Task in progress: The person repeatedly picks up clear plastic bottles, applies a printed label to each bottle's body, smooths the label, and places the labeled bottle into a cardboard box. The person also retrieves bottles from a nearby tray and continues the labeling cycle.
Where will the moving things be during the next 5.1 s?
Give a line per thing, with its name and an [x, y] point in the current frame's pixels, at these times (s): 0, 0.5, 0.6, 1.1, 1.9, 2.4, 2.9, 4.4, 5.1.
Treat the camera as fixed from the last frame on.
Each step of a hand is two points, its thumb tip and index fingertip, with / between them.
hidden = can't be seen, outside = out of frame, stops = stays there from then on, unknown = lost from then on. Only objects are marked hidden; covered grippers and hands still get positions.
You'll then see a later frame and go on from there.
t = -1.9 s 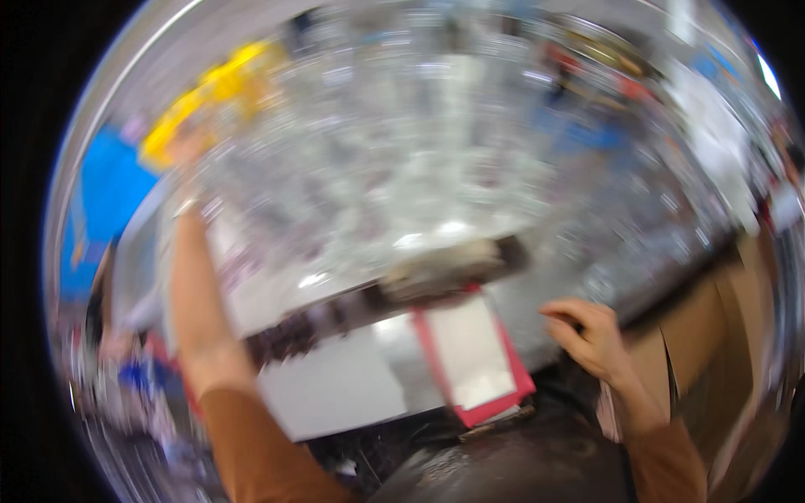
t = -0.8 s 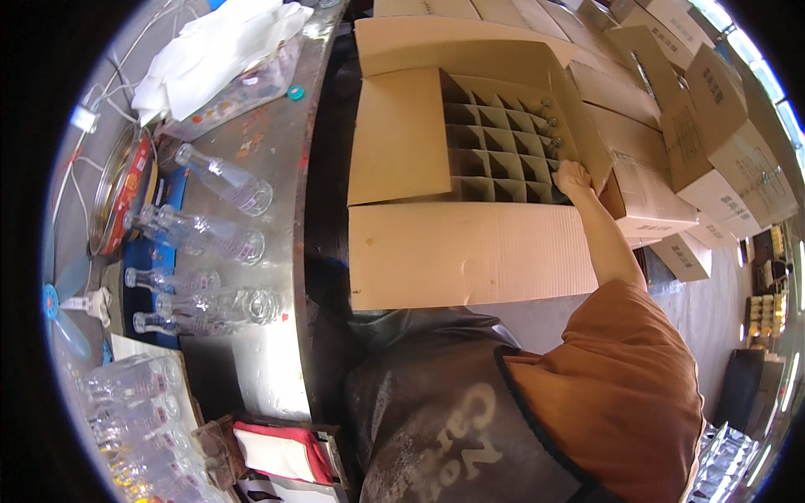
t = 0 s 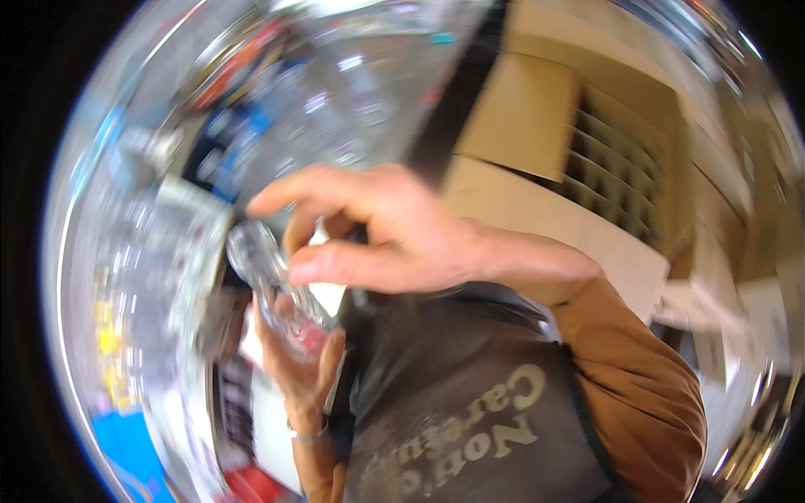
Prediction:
clear bottle: [279, 289] [249, 344] [244, 344] [239, 344] [245, 345] stops
black tie-shaped label: hidden [228, 392] [228, 392] [228, 392] [271, 424] [283, 430] [228, 397] [248, 352] [248, 346]
black rubber scraper: [355, 235] [330, 343] [329, 346] [321, 355] [347, 296] [348, 302] [331, 307] [314, 325] [306, 340]
left hand: [336, 328]/[261, 286] [248, 343]/[231, 345] [254, 348]/[227, 356] [252, 356]/[232, 353] [304, 439]/[279, 441] [322, 424]/[293, 418] [237, 401]/[231, 390] [253, 352]/[217, 348] [261, 358]/[245, 349]
right hand: [303, 283]/[268, 218] [283, 346]/[267, 321] [285, 347]/[268, 322] [284, 351]/[265, 332] [305, 288]/[300, 282] [301, 292]/[299, 288] [291, 298]/[290, 294] [286, 337]/[267, 322] [262, 349]/[257, 325]

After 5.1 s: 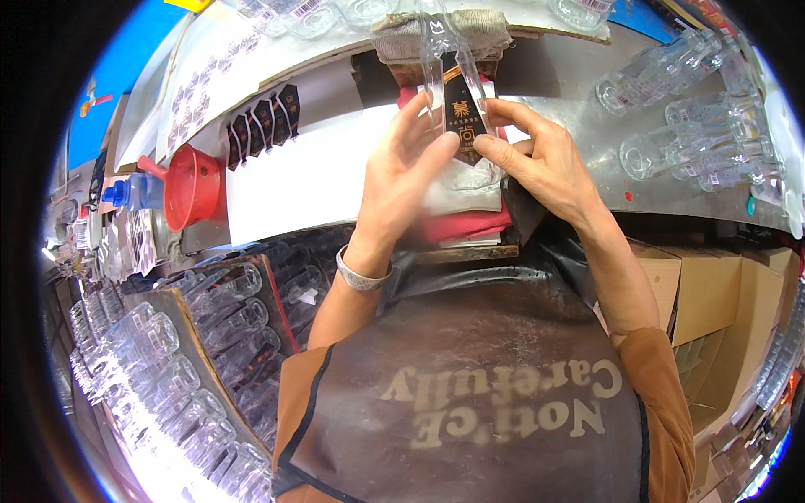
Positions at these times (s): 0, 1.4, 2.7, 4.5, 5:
clear bottle: [458, 107] [456, 102] [456, 103] [458, 112] [465, 125]
black tie-shaped label: [462, 113] [466, 130] [463, 121] stops
black rubber scraper: [525, 207] [527, 196] hidden [505, 56] [457, 88]
left hand: [455, 141]/[428, 98] [461, 101]/[443, 48] [424, 96]/[376, 48] [399, 47]/[448, 65] [374, 116]/[379, 93]
right hand: [479, 144]/[485, 110] [483, 143]/[486, 114] [478, 82]/[453, 63] [513, 56]/[516, 43] [468, 97]/[448, 78]

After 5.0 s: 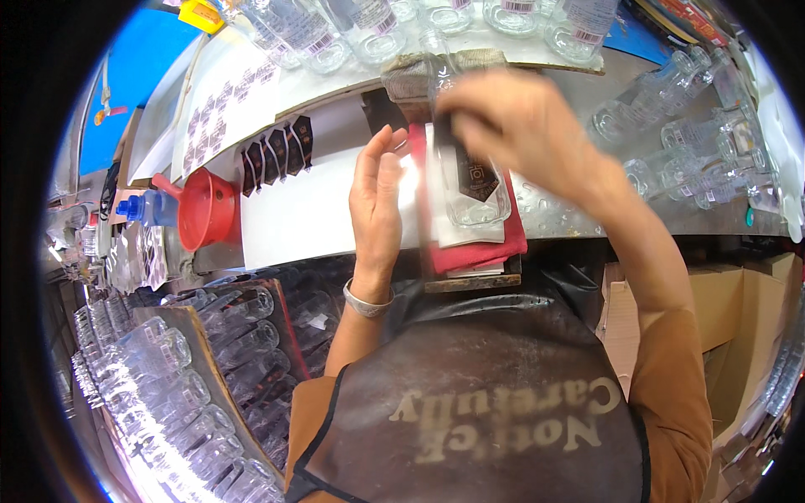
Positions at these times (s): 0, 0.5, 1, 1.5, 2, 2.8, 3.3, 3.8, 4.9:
clear bottle: [468, 163] [468, 163] [465, 145] [462, 145] [466, 151] [469, 145] [470, 136] [476, 140] [476, 140]
clear barcode label: hidden hidden hidden hidden hidden hidden [225, 90] [240, 93] [260, 112]
black rubber scraper: [460, 128] [515, 103] [530, 215] [525, 217] [463, 75] [549, 196] [552, 241] [555, 238] [558, 240]
left hand: [384, 153]/[389, 130] [422, 184]/[403, 131] [467, 176]/[426, 129] [466, 179]/[425, 132] [493, 205]/[424, 138] [492, 226]/[424, 134] [354, 159]/[299, 121] [271, 100]/[253, 96] [214, 157]/[201, 152]
right hand: [471, 136]/[452, 120] [499, 121]/[487, 98] [510, 164]/[502, 158] [495, 169]/[492, 161] [457, 86]/[442, 66] [546, 150]/[514, 174] [527, 195]/[527, 167] [539, 182]/[537, 164] [546, 187]/[545, 170]

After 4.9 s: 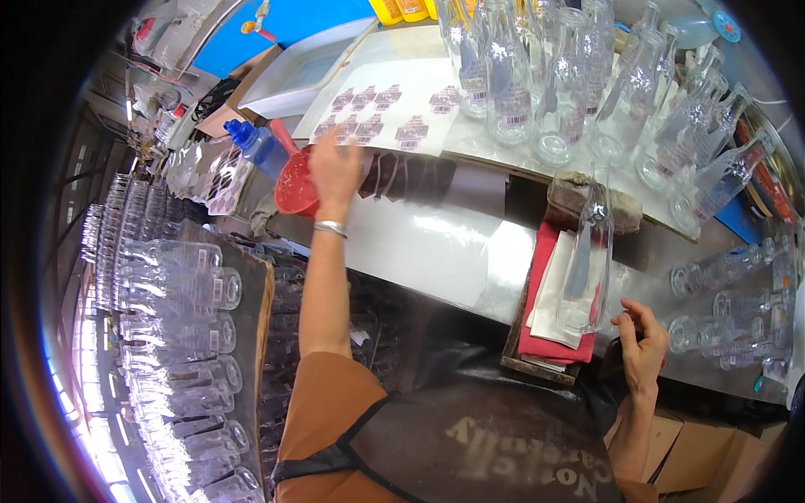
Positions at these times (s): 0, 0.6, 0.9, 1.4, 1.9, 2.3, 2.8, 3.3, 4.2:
clear barcode label: [411, 131] [405, 137] [397, 134] [393, 129] [606, 210] [579, 272] [574, 266] [574, 265] [574, 259]
black rubber scraper: [613, 361] [596, 371] hidden hidden hidden [594, 358] [594, 319] [596, 347] [590, 337]
left hand: [351, 144]/[339, 131] [402, 149]/[399, 144] [390, 137]/[392, 139] [384, 125]/[389, 128] [586, 247]/[603, 220] [572, 325]/[588, 293] [574, 282]/[586, 244] stops
right hand: [621, 317]/[625, 303] [589, 340]/[613, 294] [584, 330]/[606, 290] [577, 330]/[600, 292] [576, 330]/[600, 291] [582, 332]/[601, 293] [595, 262]/[593, 245] [593, 293]/[596, 264] [589, 286]/[596, 263]

